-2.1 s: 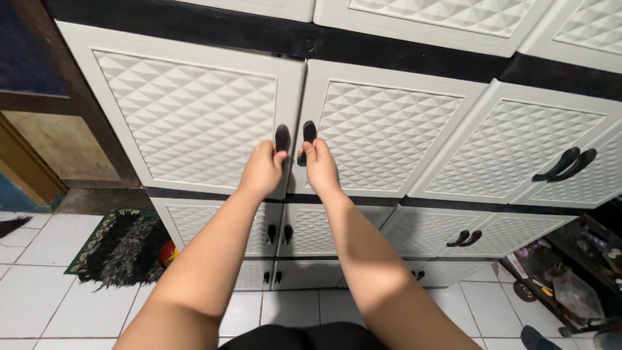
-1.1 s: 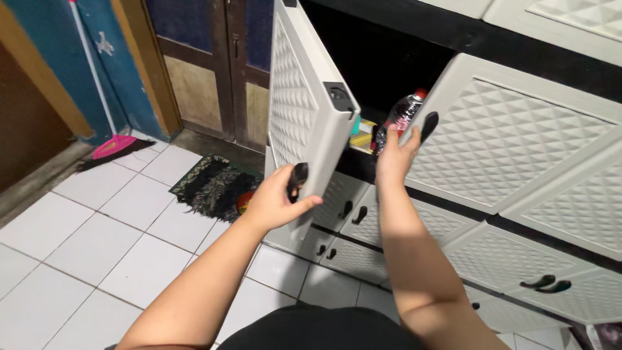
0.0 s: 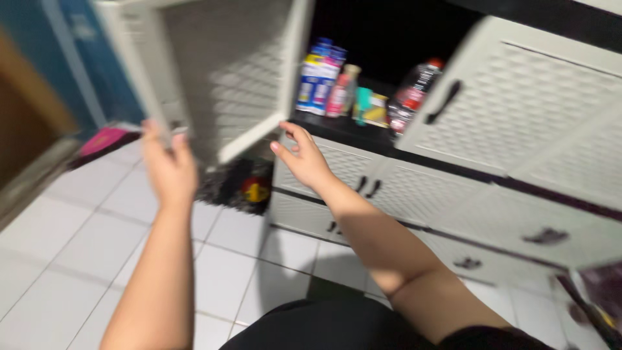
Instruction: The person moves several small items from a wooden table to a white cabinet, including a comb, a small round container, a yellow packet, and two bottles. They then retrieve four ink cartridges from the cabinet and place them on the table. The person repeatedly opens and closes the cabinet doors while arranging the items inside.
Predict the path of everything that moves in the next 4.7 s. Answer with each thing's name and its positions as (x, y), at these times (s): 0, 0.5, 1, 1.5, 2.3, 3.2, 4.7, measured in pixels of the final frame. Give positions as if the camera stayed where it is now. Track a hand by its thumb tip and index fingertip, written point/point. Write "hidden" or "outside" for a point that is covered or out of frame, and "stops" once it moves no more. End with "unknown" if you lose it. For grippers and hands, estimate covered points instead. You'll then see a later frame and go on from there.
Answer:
white cabinet door, left-hinged: (224, 68) (249, 75) (302, 70) stops
white cabinet door, right-hinged: (505, 97) (565, 126) (569, 132) (605, 152) outside outside (600, 186)
left hand: (181, 136)/(149, 119) (308, 141)/(298, 128) (405, 171)/(399, 164) (454, 191)/(451, 176) (573, 269)/(578, 252) (505, 218)/(501, 208) (341, 149)/(334, 143)
right hand: (275, 148)/(282, 126) (457, 123)/(476, 121) (456, 124)/(460, 131) (476, 174)/(496, 177) outside outside (376, 144)/(389, 127)

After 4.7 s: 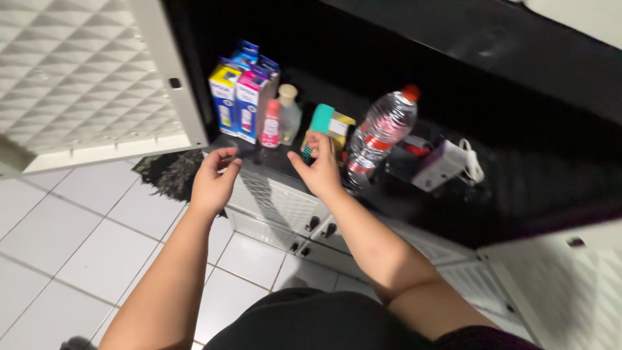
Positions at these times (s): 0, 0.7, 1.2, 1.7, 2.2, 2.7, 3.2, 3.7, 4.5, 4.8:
small pink bottle: (271, 125) (271, 126) (282, 155) (265, 167) (250, 182) (234, 192) (118, 249) outside outside outside
clear bottle with cream cap: (289, 115) (283, 113) (289, 142) (277, 162) (261, 177) (245, 186) (143, 237) outside outside outside
glass perfume bottle with black cap: hidden hidden (298, 104) (298, 104) (300, 113) (292, 133) (192, 192) (33, 262) outside outside
left hand: (239, 162)/(235, 152) (231, 165)/(227, 157) (275, 160)/(262, 135) (283, 175)/(265, 159) (267, 187)/(244, 176) (251, 196)/(231, 186) (136, 243)/(140, 233) outside outside outside
right hand: (290, 156)/(309, 134) (258, 129)/(283, 99) (279, 148)/(283, 124) (283, 126)/(287, 125) (287, 127)/(302, 103) (293, 127)/(292, 125) (204, 165)/(185, 183) (66, 216)/(47, 243) outside outside

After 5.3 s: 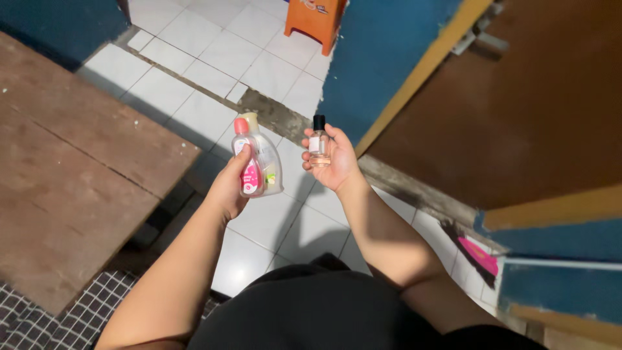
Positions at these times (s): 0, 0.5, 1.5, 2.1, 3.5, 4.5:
small pink bottle: (247, 158) (172, 93) outside outside outside outside
clear bottle with cream cap: (265, 157) (173, 67) outside outside outside outside
glass perfume bottle with black cap: (319, 142) (223, 62) outside outside outside outside
left hand: (245, 146)/(257, 147) (171, 84)/(184, 89) outside outside outside outside
right hand: (328, 126)/(308, 132) (239, 63)/(221, 67) outside outside outside outside

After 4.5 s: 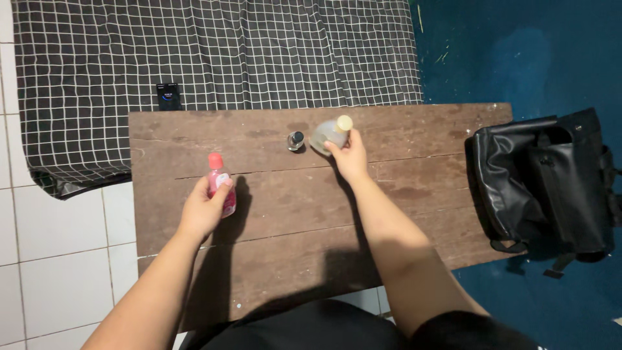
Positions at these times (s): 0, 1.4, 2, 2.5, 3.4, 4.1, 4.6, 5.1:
small pink bottle: (222, 186) (298, 162) (308, 152) (333, 142) (333, 142) hidden hidden hidden
clear bottle with cream cap: (329, 136) (286, 135) (286, 135) (286, 135) (286, 135) hidden hidden hidden
left hand: (227, 184)/(225, 181) (259, 186)/(253, 166) (225, 190)/(225, 182) (212, 188)/(215, 180) outside outside outside outside
right hand: (327, 144)/(340, 128) (293, 171)/(299, 155) (306, 161)/(318, 138) (299, 185)/(319, 166) outside outside outside outside

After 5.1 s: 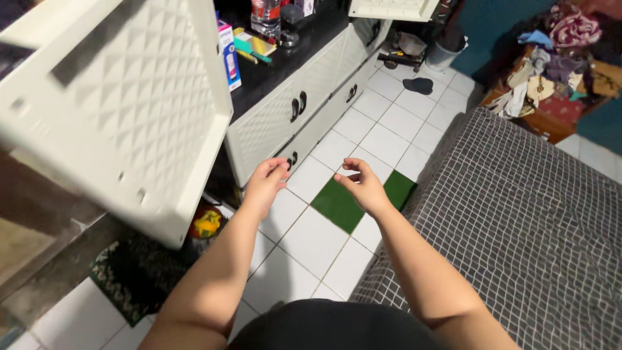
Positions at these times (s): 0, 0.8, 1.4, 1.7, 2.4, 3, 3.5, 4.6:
bunch of four Epson ink boxes: (228, 55) (228, 55) (228, 55) (228, 55) (218, 32) (220, 34) (226, 34) (264, 84)
left hand: (284, 167)/(285, 162) (296, 68)/(294, 65) (275, 61)/(272, 61) (264, 56)/(260, 56) (259, 52)/(236, 57) (254, 49)/(224, 52) (259, 51)/(229, 50) (292, 95)/(261, 101)
right hand: (337, 177)/(345, 161) (346, 68)/(347, 58) (272, 37)/(264, 16) (243, 26)/(228, 4) outside/(191, 21) (216, 1)/(198, 31) (228, 2)/(208, 31) (270, 70)/(246, 77)

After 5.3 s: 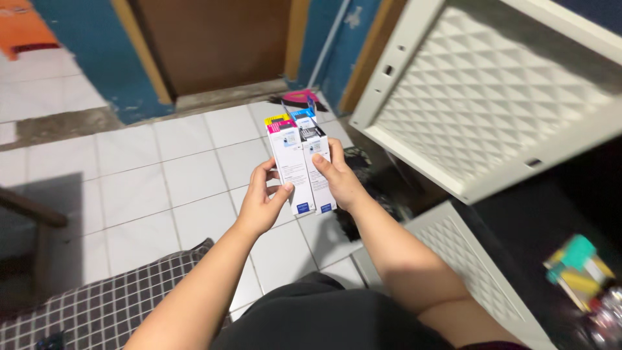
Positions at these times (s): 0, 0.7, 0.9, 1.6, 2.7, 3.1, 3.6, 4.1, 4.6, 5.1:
bunch of four Epson ink boxes: (301, 163) (206, 149) (192, 138) (68, 88) outside outside outside outside outside outside
left hand: (290, 187)/(278, 160) (201, 159)/(183, 152) (187, 148)/(167, 144) (66, 92)/(54, 98) outside outside outside outside outside outside
right hand: (318, 156)/(316, 144) (218, 139)/(214, 125) (201, 125)/(197, 115) (63, 65)/(61, 67) outside outside outside outside outside outside

